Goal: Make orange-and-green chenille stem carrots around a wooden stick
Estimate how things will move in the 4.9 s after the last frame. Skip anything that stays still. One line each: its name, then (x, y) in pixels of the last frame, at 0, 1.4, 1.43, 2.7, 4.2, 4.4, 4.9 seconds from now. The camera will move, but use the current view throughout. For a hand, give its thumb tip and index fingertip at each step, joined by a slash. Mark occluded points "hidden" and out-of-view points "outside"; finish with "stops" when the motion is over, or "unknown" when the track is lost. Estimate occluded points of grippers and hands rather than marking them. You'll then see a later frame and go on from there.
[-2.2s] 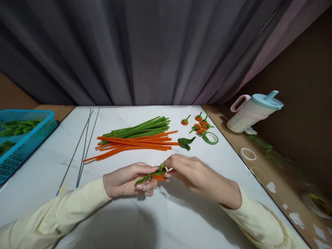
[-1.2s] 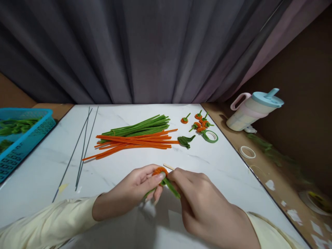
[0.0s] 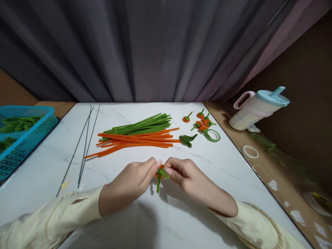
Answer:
orange-and-green chenille carrot: (161, 172) (165, 170) (166, 170) (163, 163) (162, 170) (162, 171) (160, 165)
left hand: (158, 167)/(151, 176) (160, 172)/(163, 176) (160, 172)/(162, 176) (159, 152)/(158, 162) (163, 161)/(161, 172) (164, 160)/(165, 172) (162, 163)/(162, 160)
right hand: (166, 168)/(171, 178) (167, 164)/(172, 173) (167, 164)/(172, 174) (174, 166)/(168, 161) (163, 165)/(170, 170) (163, 165)/(170, 172) (166, 167)/(165, 164)

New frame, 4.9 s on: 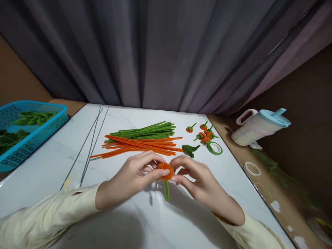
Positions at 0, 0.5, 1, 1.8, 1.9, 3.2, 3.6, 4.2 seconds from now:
orange-and-green chenille carrot: (165, 172) (165, 171) (163, 169) (164, 174) (164, 172) (162, 174) (162, 175) (161, 179)
left hand: (168, 170)/(168, 168) (165, 163)/(167, 166) (163, 167)/(162, 165) (163, 169)/(166, 175) (163, 169)/(164, 175) (166, 171)/(165, 176) (168, 180)/(167, 173) (165, 187)/(167, 175)
right hand: (172, 175)/(171, 172) (168, 176)/(166, 167) (171, 167)/(169, 158) (165, 166)/(165, 170) (167, 163)/(167, 170) (167, 175)/(169, 184) (171, 173)/(169, 180) (172, 178)/(163, 186)

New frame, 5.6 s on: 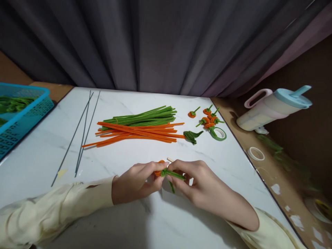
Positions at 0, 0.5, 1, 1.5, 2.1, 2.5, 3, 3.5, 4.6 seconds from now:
orange-and-green chenille carrot: (162, 172) (163, 173) (164, 169) (164, 171) (166, 180) (165, 184) stops
wooden stick: (171, 160) (171, 160) (171, 160) (180, 183) (197, 222) (201, 228) (204, 232) (202, 228) (202, 226)
left hand: (160, 174)/(168, 168) (164, 181)/(169, 175) (167, 174)/(166, 169) (168, 177)/(164, 170) (168, 188)/(167, 181) (166, 190)/(170, 185) (167, 193)/(168, 187) (170, 195)/(168, 187) (167, 193)/(170, 188)
right hand: (171, 176)/(167, 180) (175, 185)/(174, 191) (188, 172)/(185, 167) (192, 175)/(177, 165) (182, 196)/(167, 177) (182, 198)/(168, 177) (178, 198)/(166, 202) (180, 199)/(164, 182) (179, 190)/(164, 179)

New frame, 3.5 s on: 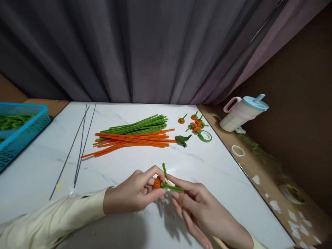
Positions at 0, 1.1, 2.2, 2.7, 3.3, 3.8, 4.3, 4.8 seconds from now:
orange-and-green chenille carrot: (160, 183) (160, 184) (159, 187) (159, 188) (159, 180) (159, 182) (159, 176) (161, 175)
wooden stick: (191, 212) (190, 210) (172, 185) (171, 188) (173, 191) hidden hidden hidden
left hand: (164, 191)/(163, 185) (161, 189)/(164, 185) (160, 193)/(165, 188) (160, 193)/(164, 189) (162, 188)/(160, 182) (159, 188)/(161, 184) (164, 181)/(164, 168) (164, 174)/(165, 186)
right hand: (172, 191)/(160, 181) (170, 183)/(159, 178) (170, 190)/(166, 202) (168, 191)/(172, 214) (169, 187)/(159, 179) (168, 191)/(158, 196) (172, 187)/(173, 206) (173, 185)/(174, 202)

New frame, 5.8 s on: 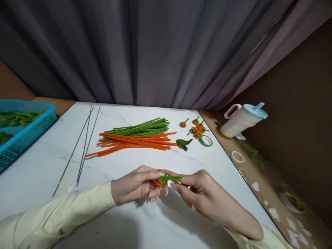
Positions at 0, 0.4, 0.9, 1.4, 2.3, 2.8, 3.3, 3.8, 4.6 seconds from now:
orange-and-green chenille carrot: (162, 178) (162, 177) (161, 176) (160, 170) (160, 171) (161, 180) stops
wooden stick: hidden hidden hidden (197, 213) (189, 197) hidden hidden hidden hidden
left hand: (165, 172)/(174, 181) (164, 176)/(168, 187) (163, 174)/(163, 185) (162, 174)/(169, 173) (162, 177)/(167, 162) (162, 184)/(172, 164) (162, 186)/(174, 165) (163, 183)/(173, 163) (163, 186)/(172, 162)
right hand: (173, 184)/(170, 200) (173, 184)/(161, 180) (172, 185)/(160, 181) (166, 175)/(159, 178) (167, 179)/(163, 173) (167, 179)/(171, 188) (169, 182)/(172, 191) (169, 175)/(174, 187) (167, 173)/(174, 187)

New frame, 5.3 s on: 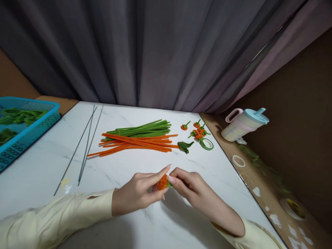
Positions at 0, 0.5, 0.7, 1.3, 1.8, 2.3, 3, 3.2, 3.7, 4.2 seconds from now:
orange-and-green chenille carrot: (164, 183) (161, 168) (161, 169) (163, 180) (165, 184) (168, 187) (166, 182) stops
wooden stick: hidden (185, 166) (177, 167) (190, 172) (190, 172) (190, 172) (190, 172) (190, 172) (190, 172) hidden
left hand: (165, 189)/(175, 165) (165, 168)/(172, 170) (162, 167)/(170, 173) (164, 177)/(162, 193) (166, 183)/(163, 200) (167, 189)/(170, 185) (163, 185)/(165, 184) (163, 185)/(164, 186) (164, 186)/(164, 187) (167, 184)/(164, 183)
right hand: (167, 176)/(169, 189) (181, 165)/(180, 168) (180, 168)/(173, 167) (175, 182)/(167, 180) (178, 187)/(168, 185) (180, 195)/(171, 191) (178, 186)/(170, 189) (179, 183)/(172, 192) (173, 184)/(172, 187) (171, 180)/(172, 184)

